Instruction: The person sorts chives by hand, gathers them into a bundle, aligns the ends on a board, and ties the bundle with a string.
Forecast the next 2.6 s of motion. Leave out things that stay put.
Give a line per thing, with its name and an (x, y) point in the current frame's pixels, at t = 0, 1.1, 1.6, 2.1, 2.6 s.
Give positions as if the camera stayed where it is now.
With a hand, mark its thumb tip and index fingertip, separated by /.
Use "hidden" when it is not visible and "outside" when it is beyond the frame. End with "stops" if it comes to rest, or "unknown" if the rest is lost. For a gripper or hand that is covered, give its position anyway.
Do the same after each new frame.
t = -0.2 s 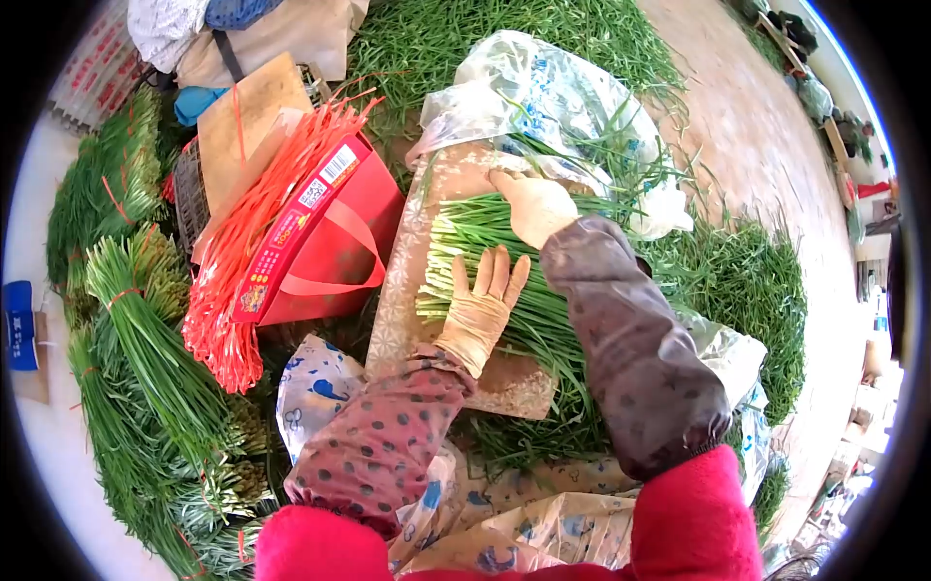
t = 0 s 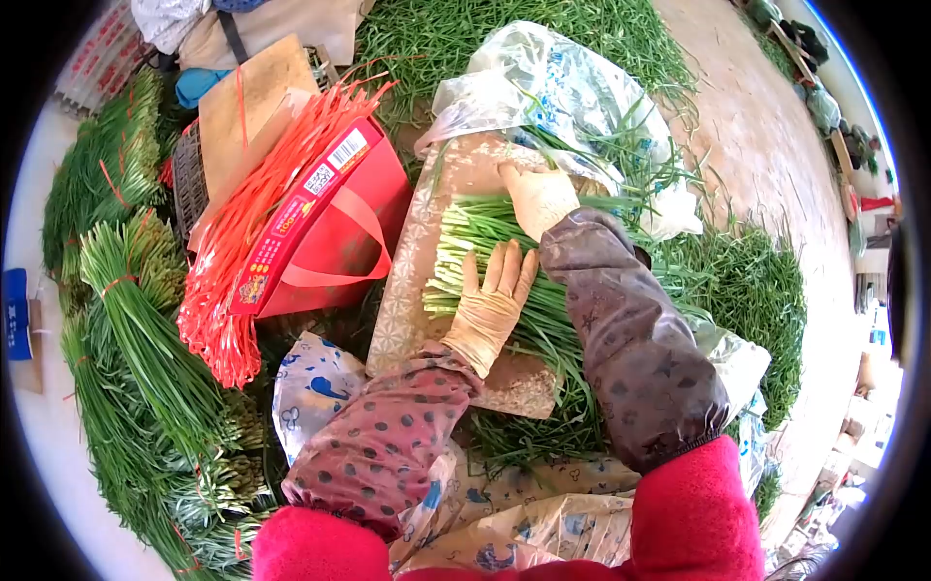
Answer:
red tying string: hidden (523, 213) (522, 224) (527, 239) (525, 226)
left hand: (507, 291)/(527, 250) (504, 272)/(516, 237) (504, 270)/(511, 237) (466, 347)/(494, 339) (464, 348)/(478, 341)
right hand: (528, 196)/(504, 172) (533, 214)/(537, 199) (530, 239)/(528, 229) (542, 246)/(539, 236) (541, 242)/(540, 236)

